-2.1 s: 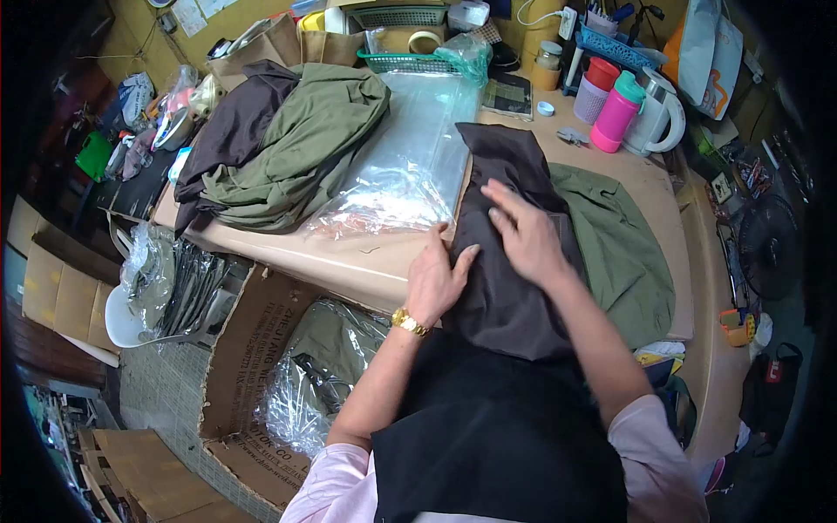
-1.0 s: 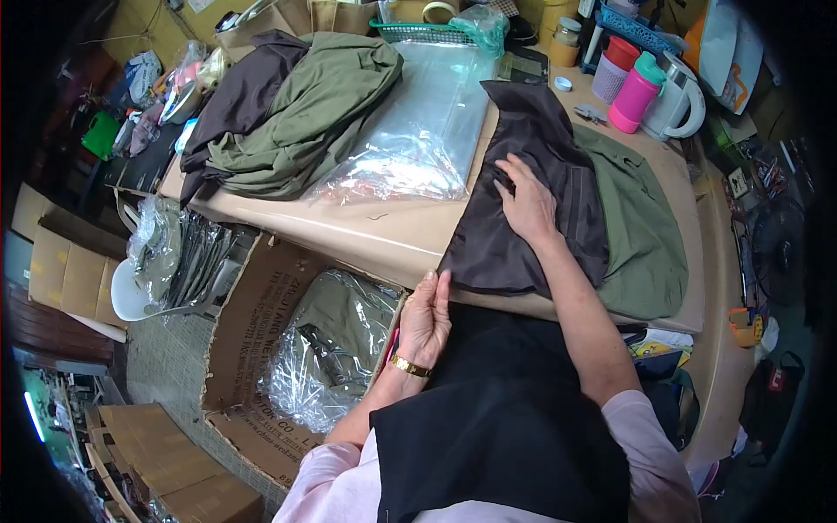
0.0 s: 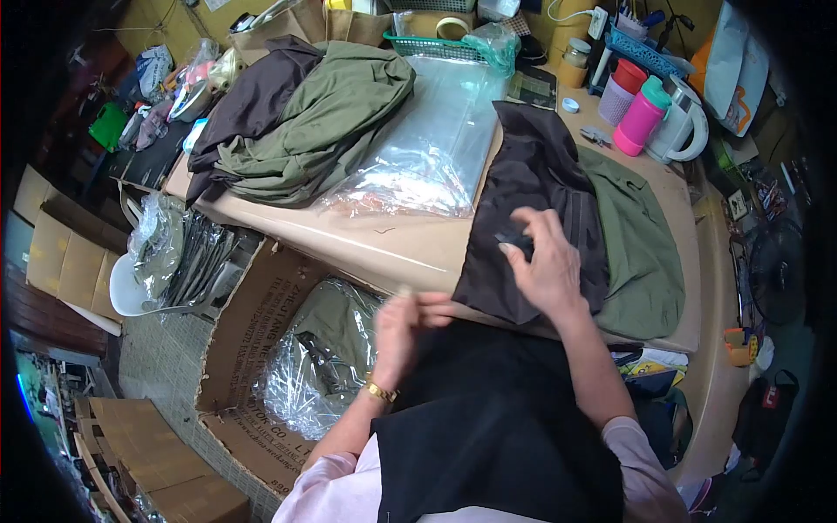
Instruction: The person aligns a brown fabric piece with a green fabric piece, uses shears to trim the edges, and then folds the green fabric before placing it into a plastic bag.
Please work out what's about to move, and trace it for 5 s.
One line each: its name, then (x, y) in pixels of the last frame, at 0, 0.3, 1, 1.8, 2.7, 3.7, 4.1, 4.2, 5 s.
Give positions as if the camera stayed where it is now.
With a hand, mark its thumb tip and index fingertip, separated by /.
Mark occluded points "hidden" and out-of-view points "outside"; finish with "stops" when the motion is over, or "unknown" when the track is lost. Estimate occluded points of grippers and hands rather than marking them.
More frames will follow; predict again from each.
olive green fabric bag with dark brown lining: (575, 229) (575, 229) (527, 274) (388, 170) (457, 230) (485, 240) (484, 225) (485, 220) (474, 244)
small black thread snips: (514, 241) (527, 232) (517, 123) (545, 148) stops
left hand: (406, 283)/(433, 292) (389, 249)/(386, 243) (370, 286)/(389, 286) (223, 246)/(212, 221) (472, 247)/(484, 235) (508, 258)/(506, 240) (534, 269)/(533, 251) (530, 261)/(528, 252) (242, 375)/(253, 377)
right hand: (508, 243)/(521, 216) (510, 245)/(526, 211) (499, 133)/(505, 127) outside (560, 285)/(559, 260) (570, 253)/(562, 247) (529, 273)/(529, 269) (528, 277)/(530, 276) (542, 270)/(541, 261)

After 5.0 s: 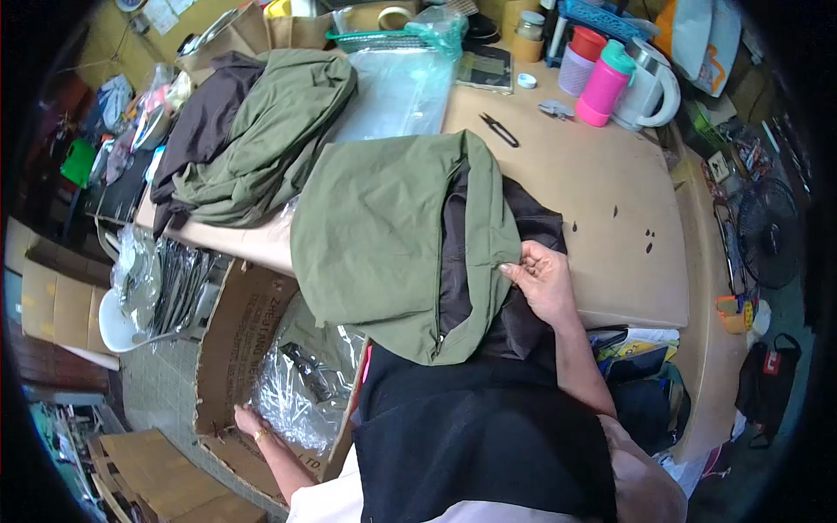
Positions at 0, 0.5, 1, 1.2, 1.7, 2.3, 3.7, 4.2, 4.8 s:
olive green fabric bag with dark brown lining: (425, 246) (421, 250) (428, 234) (430, 243) (429, 241) (416, 258) (450, 245) (454, 246) (459, 255)
left hand: (233, 395)/(243, 396) (321, 280)/(322, 287) (448, 256)/(450, 259) (257, 271)/(267, 283) (396, 273)/(391, 239) (227, 313)/(236, 316) (386, 290)/(379, 265) (270, 311)/(243, 306) (270, 331)/(269, 334)
right hand: (502, 264)/(500, 255) (507, 253)/(509, 250) (510, 250)/(515, 248) (521, 246)/(526, 244) (518, 247)/(522, 244) (530, 234)/(532, 226) (546, 180)/(547, 170) (568, 179)/(563, 181) (551, 196)/(565, 175)

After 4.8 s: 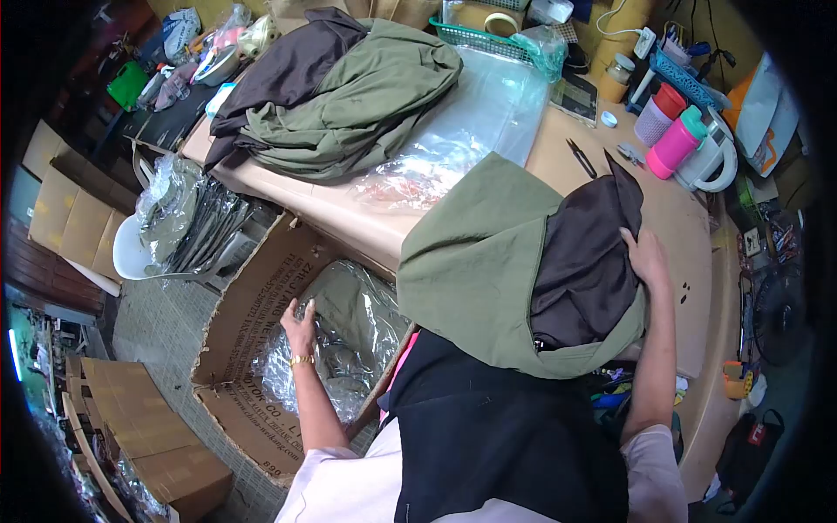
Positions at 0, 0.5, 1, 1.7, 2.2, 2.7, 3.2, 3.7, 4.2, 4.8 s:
olive green fabric bag with dark brown lining: (526, 264) (525, 212) (580, 239) (579, 235) (546, 228) (555, 224) (565, 235) (550, 234) (539, 225) (541, 225)
left hand: (307, 295)/(303, 298) (364, 268)/(360, 287) (386, 307)/(386, 264) (501, 151)/(488, 160) (415, 222)/(444, 218) (531, 240)/(535, 211) (579, 316)/(591, 278) (539, 310)/(566, 273) (596, 305)/(601, 237) (588, 314)/(598, 256)
right hand: (619, 231)/(633, 215) (630, 192)/(620, 161) (753, 177)/(734, 140) (712, 158)/(707, 149) (666, 282)/(662, 273) (554, 263)/(582, 213) (559, 265)/(570, 226) (646, 274)/(648, 276) (599, 259)/(601, 265) (633, 287)/(644, 309)

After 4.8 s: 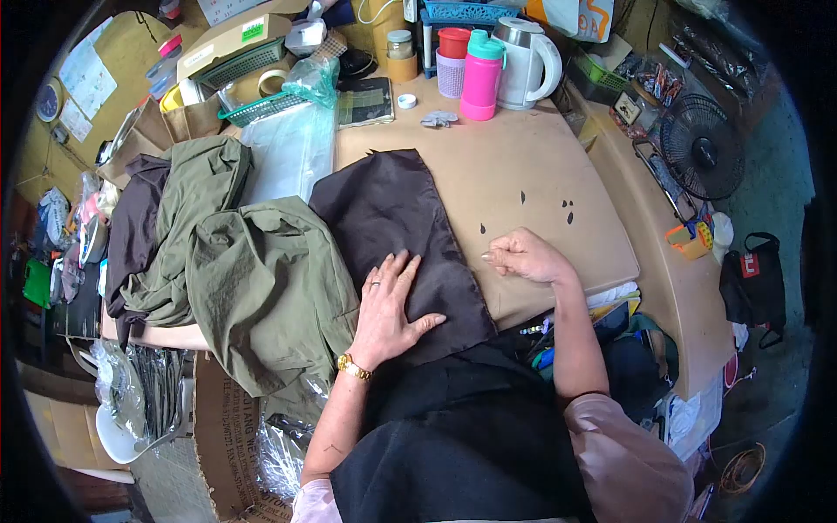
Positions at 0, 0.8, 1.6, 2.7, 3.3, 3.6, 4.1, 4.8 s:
olive green fabric bag with dark brown lining: (343, 268) (327, 269) (323, 269) (318, 275) (322, 273) (328, 279) (327, 280) (335, 275)
small black thread snips: hidden hidden hidden (381, 149) (437, 207) (481, 257) (461, 263) (479, 271)
left hand: (442, 313)/(419, 256) (398, 260)/(392, 239) (423, 276)/(401, 233) (433, 289)/(431, 291) (420, 273)/(427, 266) (409, 270)/(415, 277) (386, 271)/(396, 281) (454, 325)/(438, 259)
right hand: (477, 259)/(505, 271) (479, 347)/(488, 351) (445, 275)/(465, 288) (381, 153)/(394, 144) (456, 220)/(462, 227) (452, 274)/(464, 271) (440, 272)/(448, 268) (464, 267)/(472, 256)

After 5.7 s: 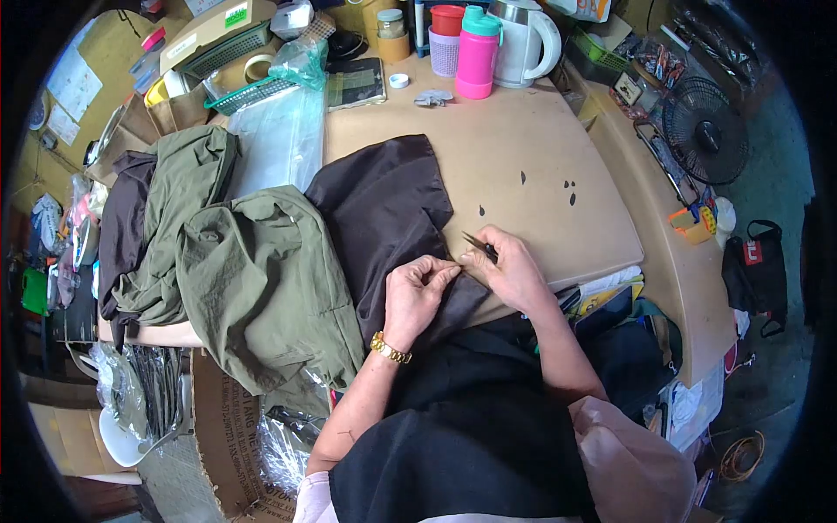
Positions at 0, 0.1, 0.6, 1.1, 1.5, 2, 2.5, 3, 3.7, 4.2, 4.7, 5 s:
small black thread snips: (481, 246) (482, 241) (475, 254) (473, 257) (479, 253) (462, 268) (461, 272) (451, 270) (478, 238) (482, 294) (545, 313) (479, 315)
left hand: (452, 264)/(451, 267) (448, 263)/(446, 272) (459, 278)/(448, 254) (468, 277)/(463, 264) (447, 262)/(444, 272) (440, 260)/(437, 270) (436, 260)/(435, 269) (432, 263)/(431, 271) (451, 307)/(408, 236) (447, 329)/(409, 236) (442, 331)/(406, 231) (439, 326)/(411, 230)
right hand: (467, 251)/(475, 234) (467, 250)/(479, 221) (457, 259)/(463, 259) (475, 257)/(483, 252) (470, 263)/(475, 241) (465, 276)/(472, 254) (464, 276)/(477, 257) (458, 273)/(468, 257) (463, 247)/(474, 235) (463, 304)/(476, 297) (527, 313)/(535, 311) (466, 318)/(469, 310)

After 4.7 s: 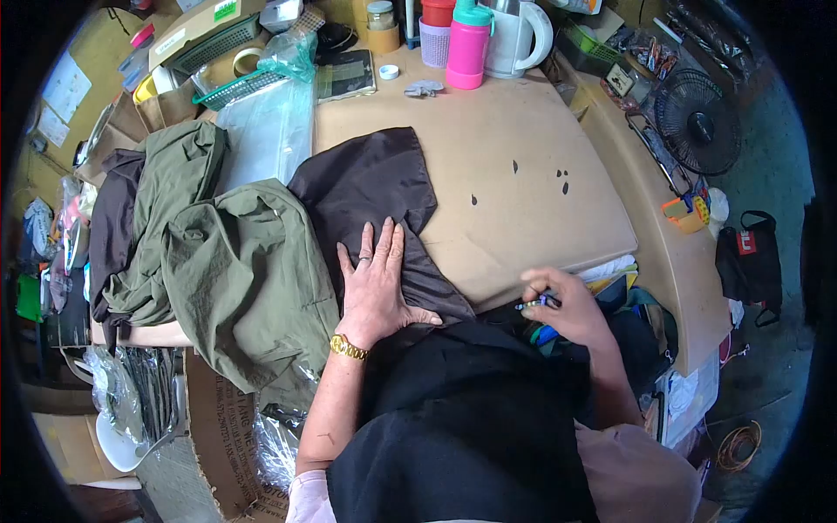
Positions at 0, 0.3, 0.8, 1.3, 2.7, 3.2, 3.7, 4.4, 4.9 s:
olive green fabric bag with dark brown lining: (314, 259) (313, 259) (313, 261) (314, 259) (307, 284) (293, 286) (339, 275) (327, 282) (341, 290)
small black thread snips: (540, 302) (473, 306) (492, 280) (555, 265) (454, 185) (430, 200) (477, 156) (361, 141) (361, 141)
left hand: (435, 322)/(397, 221) (432, 318)/(402, 220) (469, 303)/(433, 229) (461, 298)/(441, 232) (280, 321)/(290, 312) (352, 264)/(314, 224) (209, 381)/(212, 390) (354, 338)/(340, 333) (430, 301)/(424, 269)
right hand: (522, 303)/(530, 300) (459, 308)/(463, 301) (475, 283)/(493, 291) (530, 283)/(533, 272) (437, 203)/(445, 201) (412, 217)/(418, 214) (454, 167)/(454, 163) (397, 278)/(391, 264) (440, 304)/(427, 290)

